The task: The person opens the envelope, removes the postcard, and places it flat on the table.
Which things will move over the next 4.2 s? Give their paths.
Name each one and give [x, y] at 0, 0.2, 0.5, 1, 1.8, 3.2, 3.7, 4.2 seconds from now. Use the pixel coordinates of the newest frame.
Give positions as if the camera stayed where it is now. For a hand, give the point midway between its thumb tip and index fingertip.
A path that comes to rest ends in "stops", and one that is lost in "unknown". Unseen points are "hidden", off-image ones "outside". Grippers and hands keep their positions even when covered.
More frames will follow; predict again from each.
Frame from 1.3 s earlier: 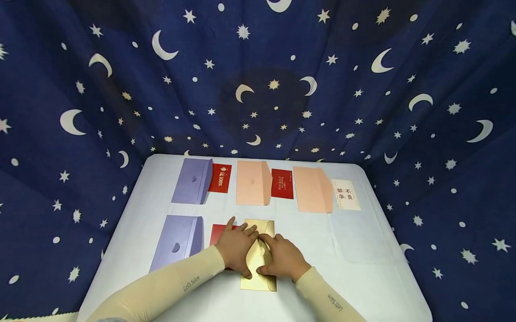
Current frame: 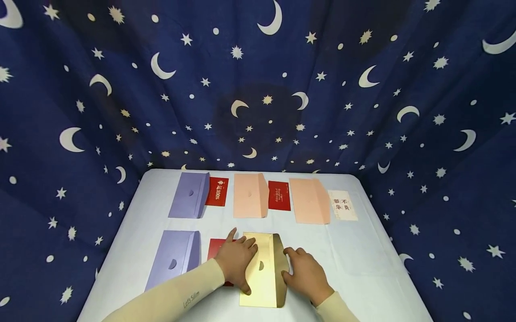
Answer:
left hand: [262, 272] [266, 273] [272, 277] stops

